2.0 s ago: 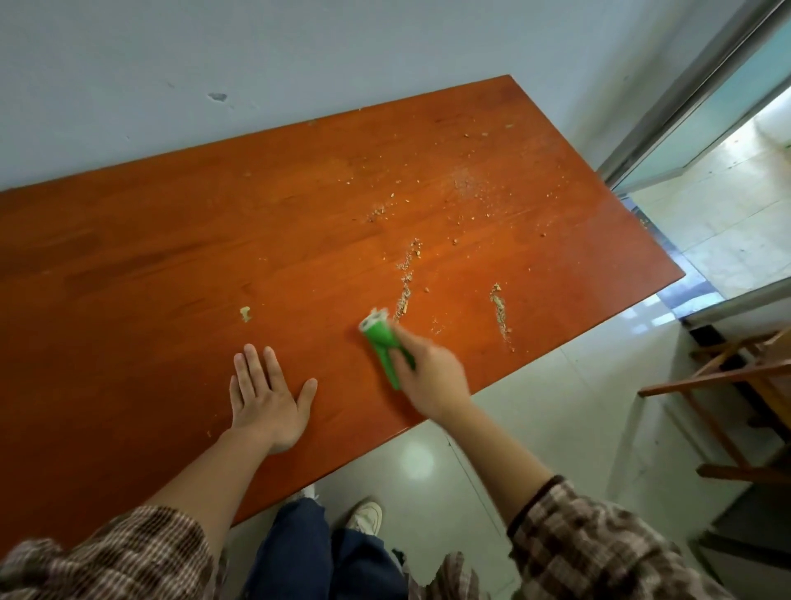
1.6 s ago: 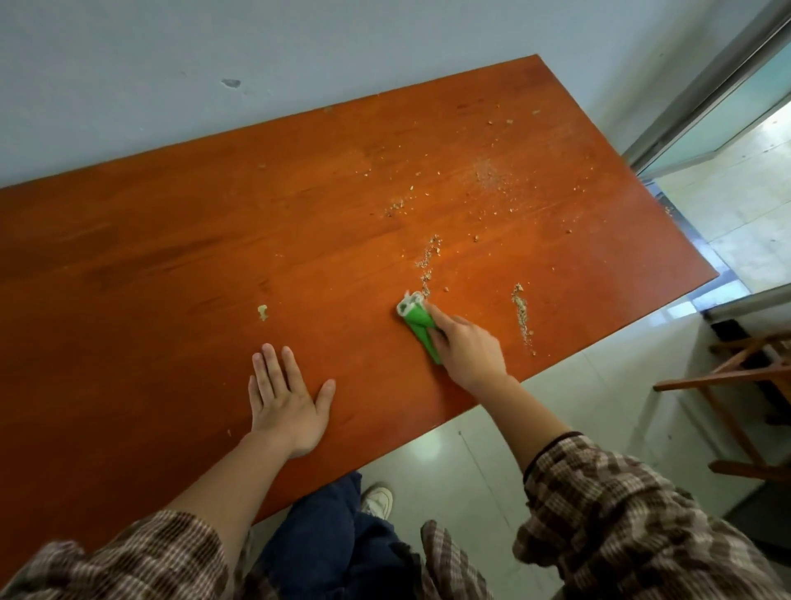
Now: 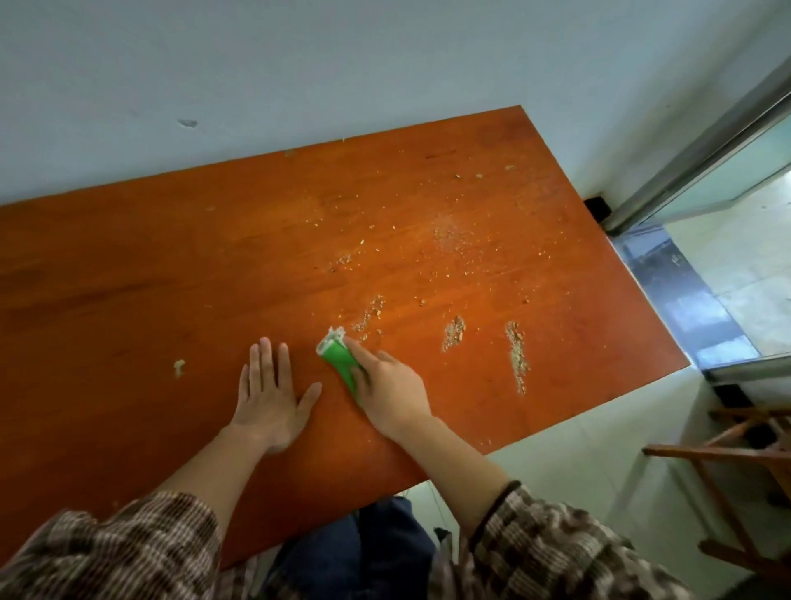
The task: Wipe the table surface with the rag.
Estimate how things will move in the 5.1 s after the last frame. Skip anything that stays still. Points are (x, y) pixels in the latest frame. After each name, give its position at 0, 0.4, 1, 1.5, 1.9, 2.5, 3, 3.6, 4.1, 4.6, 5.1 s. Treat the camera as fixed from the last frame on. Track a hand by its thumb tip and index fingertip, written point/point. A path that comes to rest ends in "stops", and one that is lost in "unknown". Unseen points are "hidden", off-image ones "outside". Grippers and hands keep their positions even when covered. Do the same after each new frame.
folded green rag: (339, 356) (415, 318) (299, 328) (424, 284) (272, 293) (414, 235) (302, 217) (324, 193) (336, 184) (334, 159) (358, 141)
pile of crumbs: (454, 332) (459, 321) (477, 308) (473, 295) (468, 304) (466, 286) stops
left hand: (320, 380)/(280, 341) (320, 382)/(282, 341) (275, 343)/(239, 313) (275, 334)/(233, 308) (274, 334)/(232, 309) (272, 314)/(234, 288) (255, 233)/(230, 212) (250, 237)/(228, 215) (248, 237)/(229, 213) (273, 201)/(258, 184) (278, 197)/(262, 178)
right hand: (354, 359)/(345, 324) (426, 326)/(429, 295) (314, 332)/(306, 299) (430, 285)/(437, 263) (285, 297)/(285, 268) (418, 236)/(432, 217) (316, 218)/(312, 193) (328, 194)/(332, 170) (341, 184)/(351, 167) (337, 155)/(344, 137) (359, 137)/(371, 128)

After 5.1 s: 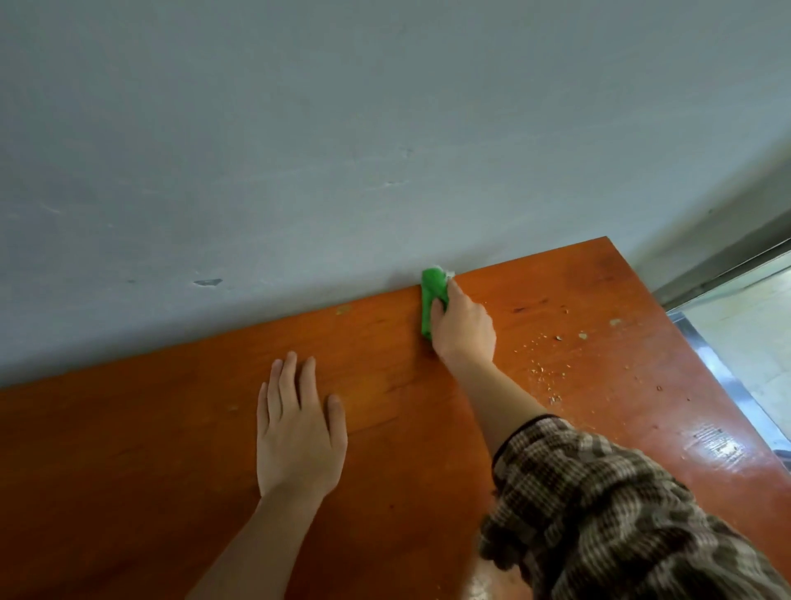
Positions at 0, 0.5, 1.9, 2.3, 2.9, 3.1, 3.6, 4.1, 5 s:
folded green rag: (433, 294) (582, 357) (641, 270) (608, 240) (621, 349) (630, 274) (534, 266) (600, 372) (665, 363)
pile of crumbs: (548, 377) (566, 458) (574, 465) (574, 465) (581, 464) (581, 464) (581, 464) (588, 473) (598, 497)
left hand: (333, 390)/(306, 355) (336, 390)/(306, 354) (511, 361)/(469, 331) (508, 360)/(468, 331) (510, 363)/(470, 333) (507, 363)/(469, 334) (510, 362)/(469, 333) (504, 361)/(470, 334) (494, 367)/(468, 334)
right hand: (437, 294)/(448, 277) (594, 369)/(604, 364) (655, 284)/(648, 290) (629, 250)/(622, 235) (640, 348)/(613, 338) (636, 283)/(631, 287) (555, 263)/(533, 248) (620, 365)/(595, 364) (686, 370)/(655, 357)

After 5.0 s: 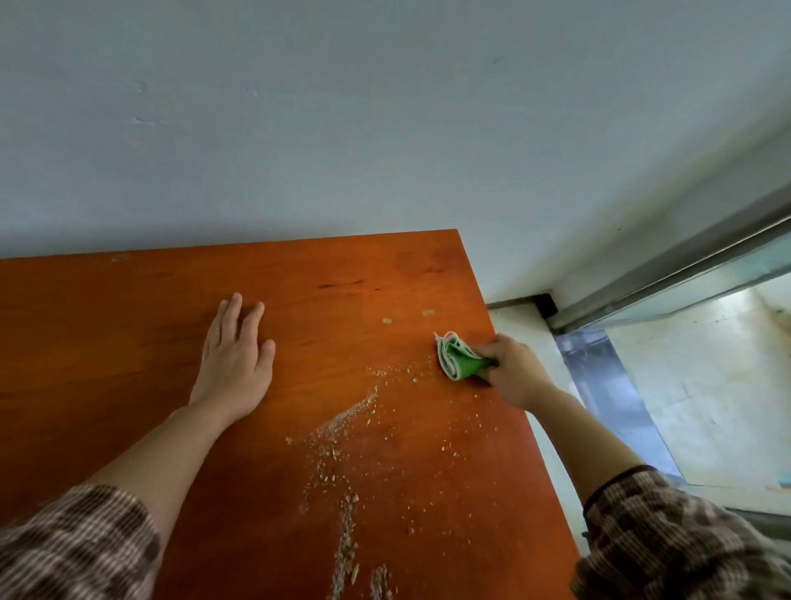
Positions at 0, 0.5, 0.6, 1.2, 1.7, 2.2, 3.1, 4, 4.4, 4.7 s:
folded green rag: (461, 358) (470, 364) (475, 339) (404, 414) (431, 352) (358, 390) (303, 405) (423, 410) (406, 490) (426, 475)
pile of crumbs: (346, 476) (355, 526) (355, 526) (356, 536) (356, 528) (353, 536) (359, 593) (359, 593) (371, 596) (377, 584)
left hand: (271, 336)/(258, 300) (255, 449)/(219, 403) (256, 451)/(217, 408) (266, 453)/(227, 406) (264, 451)/(222, 406) (263, 450)/(225, 405) (251, 506)/(208, 456) (259, 512)/(214, 462) (266, 509)/(219, 458) (285, 501)/(220, 462)
right hand: (477, 366)/(454, 350) (481, 382)/(463, 365) (481, 353)/(472, 350) (428, 418)/(404, 402) (438, 358)/(431, 350) (386, 392)/(369, 397) (339, 400)/(314, 411) (443, 416)/(423, 400) (433, 493)/(405, 480) (449, 484)/(426, 465)

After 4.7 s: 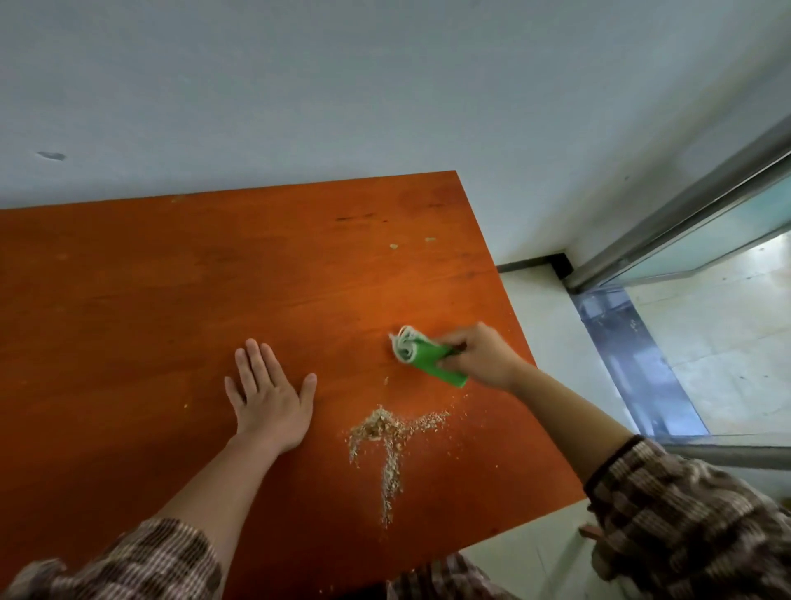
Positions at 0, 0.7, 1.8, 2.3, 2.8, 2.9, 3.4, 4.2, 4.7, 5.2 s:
folded green rag: (426, 355) (497, 330) (502, 432) (584, 459) (470, 465) (445, 474) (508, 427) (450, 387) (363, 418) (358, 421)
pile of crumbs: (388, 435) (388, 435) (388, 435) (388, 435) (387, 440) (386, 444) (382, 448) (382, 448) (390, 460) (384, 499)
left hand: (314, 371)/(263, 344) (324, 371)/(267, 344) (293, 423)/(272, 374) (278, 449)/(265, 396) (279, 454)/(266, 398) (279, 454)/(266, 398) (280, 451)/(265, 395) (280, 447)/(264, 394) (279, 446)/(266, 394) (275, 471)/(262, 419)
right hand: (445, 361)/(427, 349) (513, 335)/(500, 324) (503, 442)/(499, 428) (591, 478)/(584, 464) (473, 480)/(467, 473) (449, 490)/(439, 480) (515, 440)/(509, 422) (456, 394)/(443, 386) (394, 415)/(365, 405) (390, 425)/(369, 427)

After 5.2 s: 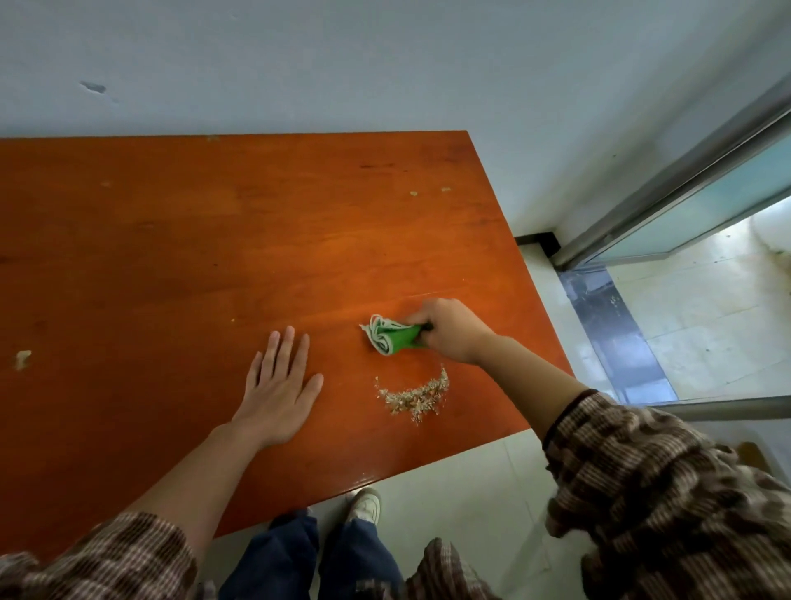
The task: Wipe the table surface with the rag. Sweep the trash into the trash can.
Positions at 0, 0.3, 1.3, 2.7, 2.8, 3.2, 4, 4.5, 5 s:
folded green rag: (392, 334) (350, 363) (437, 383) (609, 318) (632, 310) (644, 309) (559, 329) (617, 332) (685, 396)
trash can with black liner: hidden hidden hidden (492, 309) (492, 309) (492, 309) (471, 310) (542, 332) (636, 406)
left hand: (321, 373)/(305, 331) (313, 383)/(301, 336) (352, 379)/(305, 339) (550, 282)/(532, 258) (580, 276)/(560, 257) (590, 303)/(572, 298) (481, 339)/(479, 350) (540, 341)/(529, 352) (610, 402)/(604, 408)
right hand: (420, 337)/(402, 339) (380, 346)/(349, 349) (455, 385)/(436, 380) (619, 326)/(608, 312) (639, 315)/(628, 304) (652, 310)/(641, 306) (561, 329)/(558, 329) (620, 332)/(617, 329) (688, 399)/(684, 397)

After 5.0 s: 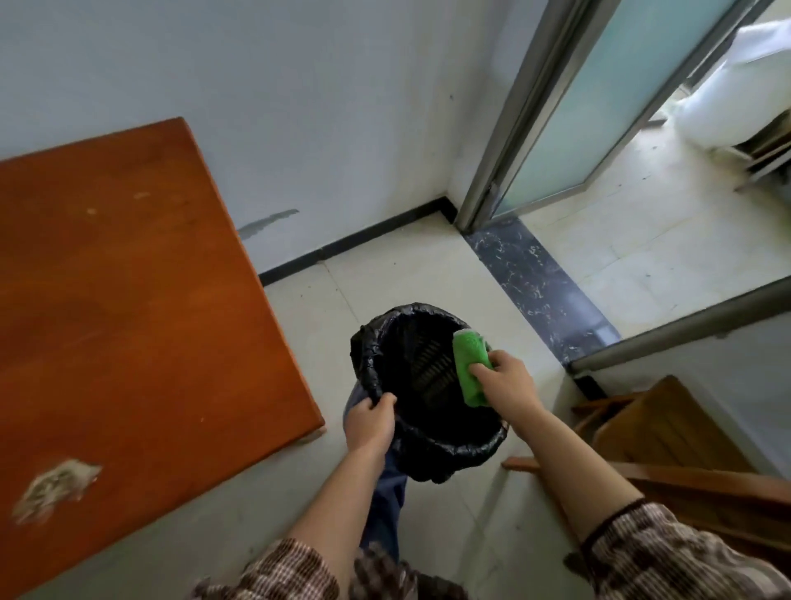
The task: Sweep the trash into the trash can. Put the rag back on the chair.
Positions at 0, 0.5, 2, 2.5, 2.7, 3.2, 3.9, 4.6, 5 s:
folded green rag: (471, 365) (404, 487) outside (23, 483) outside outside (414, 556) (475, 302) (430, 263)
trash can with black liner: (426, 391) outside outside outside outside outside (364, 566) (430, 314) (384, 270)
pile of crumbs: (57, 489) (57, 489) outside hidden hidden hidden (335, 587) hidden hidden
left hand: (390, 395)/(393, 402) (274, 597)/(274, 594) outside outside outside outside (301, 571)/(293, 562) (416, 319)/(415, 324) (380, 285)/(371, 291)
right hand: (472, 368)/(473, 365) (402, 491)/(405, 482) outside/(3, 594) (27, 484)/(32, 449) outside outside (420, 560)/(419, 553) (476, 303)/(480, 301) (434, 261)/(435, 262)

